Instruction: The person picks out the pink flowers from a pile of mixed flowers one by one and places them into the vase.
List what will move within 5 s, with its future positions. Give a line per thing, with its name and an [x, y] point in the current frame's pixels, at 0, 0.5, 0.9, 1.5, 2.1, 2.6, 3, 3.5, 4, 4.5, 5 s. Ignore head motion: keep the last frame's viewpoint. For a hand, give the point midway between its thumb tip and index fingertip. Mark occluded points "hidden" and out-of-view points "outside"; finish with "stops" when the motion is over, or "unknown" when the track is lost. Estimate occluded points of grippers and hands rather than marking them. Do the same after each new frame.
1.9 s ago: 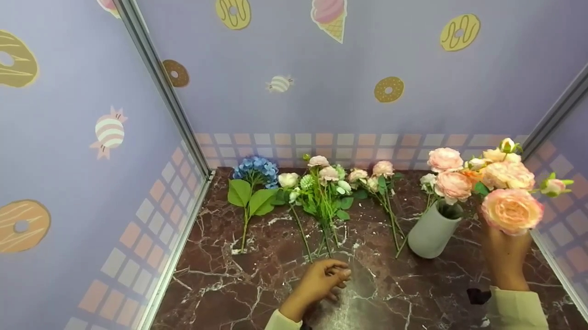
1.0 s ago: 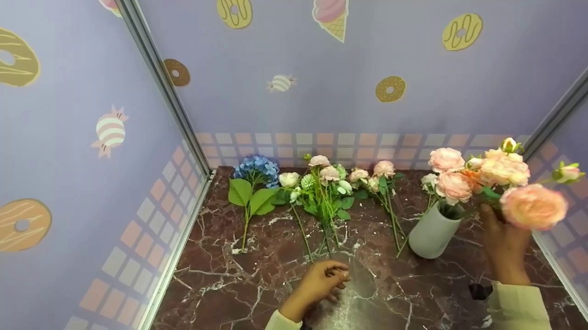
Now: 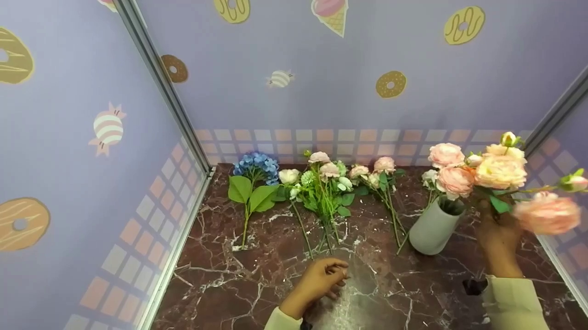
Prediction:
pink and peach rose stem with pink bud: [522, 192] [513, 197] [513, 198] [513, 203] stops
light pink rose stem with white bud: [325, 182] [325, 182] [325, 182] [325, 182] [326, 183] [326, 183] [331, 184] [344, 196] [348, 201] [362, 211] [376, 217]
left hand: [345, 266] [344, 266] [343, 266] [329, 227] [329, 222] [327, 222] [331, 222] [334, 240] [341, 258] [352, 273] [358, 278]
right hand: [477, 196] [467, 201] [467, 202] [455, 230] [409, 253] [409, 259] [406, 256] [401, 245] [389, 237] [378, 230] [375, 228]

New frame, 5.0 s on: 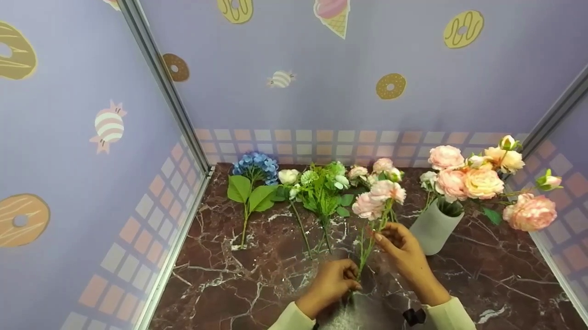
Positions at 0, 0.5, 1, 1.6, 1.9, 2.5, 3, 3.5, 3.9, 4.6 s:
light pink rose stem with white bud: [376, 216] [381, 218] [395, 216] [545, 170] [527, 175] [492, 185] [489, 194] [482, 204] [478, 207] [477, 206]
left hand: [357, 278] [360, 279] [362, 274] [354, 255] [351, 253] [350, 254] [349, 254] [349, 256] [352, 255] [379, 234]
right hand: [374, 228] [375, 236] [387, 233] [517, 185] [506, 188] [471, 198] [469, 205] [463, 214] [459, 215] [446, 240]

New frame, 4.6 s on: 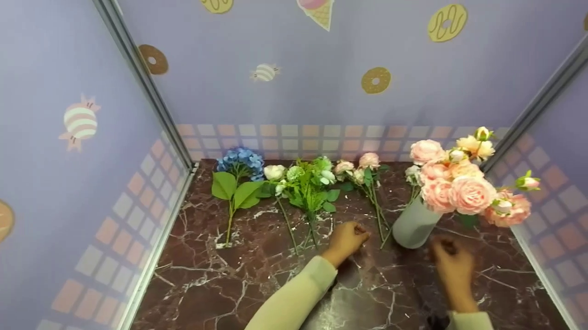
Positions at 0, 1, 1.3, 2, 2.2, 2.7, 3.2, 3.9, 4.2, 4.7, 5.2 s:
peach-pink rose stem with leaves: [369, 178] [372, 174] [373, 177] [374, 178] [377, 175] [370, 174] [369, 176] [380, 191] [389, 196] [396, 200] [435, 197]
left hand: [364, 229] [372, 223] [369, 224] [362, 225] [360, 229] [354, 242] [353, 253] [356, 263] [360, 268] [360, 272] [361, 264]
right hand: [429, 233] [388, 261] [388, 262] [387, 256] [387, 254] [385, 245] [384, 235] [381, 212] [379, 212] [382, 217] [417, 207]

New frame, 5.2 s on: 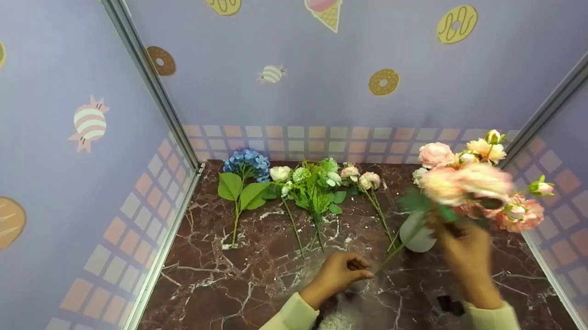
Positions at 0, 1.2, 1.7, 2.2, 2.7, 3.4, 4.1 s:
peach-pink rose stem with leaves: [450, 204] [519, 208] [501, 207] [499, 203] [487, 202] [492, 199] [508, 203]
right hand: [426, 211] [493, 191] [473, 195] [472, 197] [464, 205] [465, 202] [474, 202]

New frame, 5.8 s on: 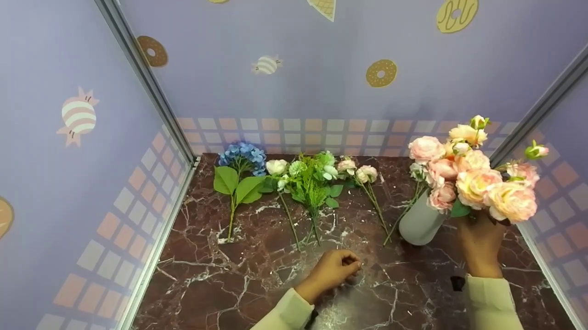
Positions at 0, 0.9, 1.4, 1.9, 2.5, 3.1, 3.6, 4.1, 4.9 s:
pink rose stem with green bud: [359, 179] [360, 179] [361, 178] [361, 185] [361, 194] [363, 196] [381, 201] [398, 209] [451, 161]
left hand: [359, 259] [374, 218] [374, 220] unknown

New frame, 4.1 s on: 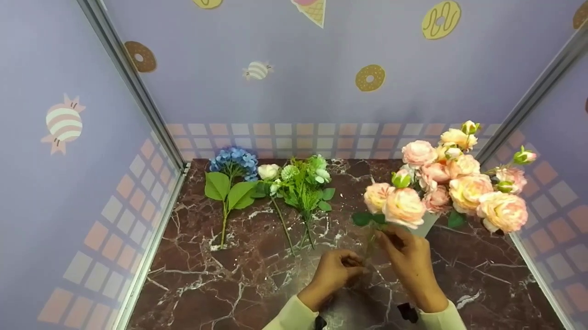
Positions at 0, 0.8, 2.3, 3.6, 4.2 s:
pink rose stem with green bud: [391, 211] [442, 162] [413, 172] [411, 184] [412, 186]
right hand: [373, 229] [439, 172] [415, 177] [414, 192] [417, 192]

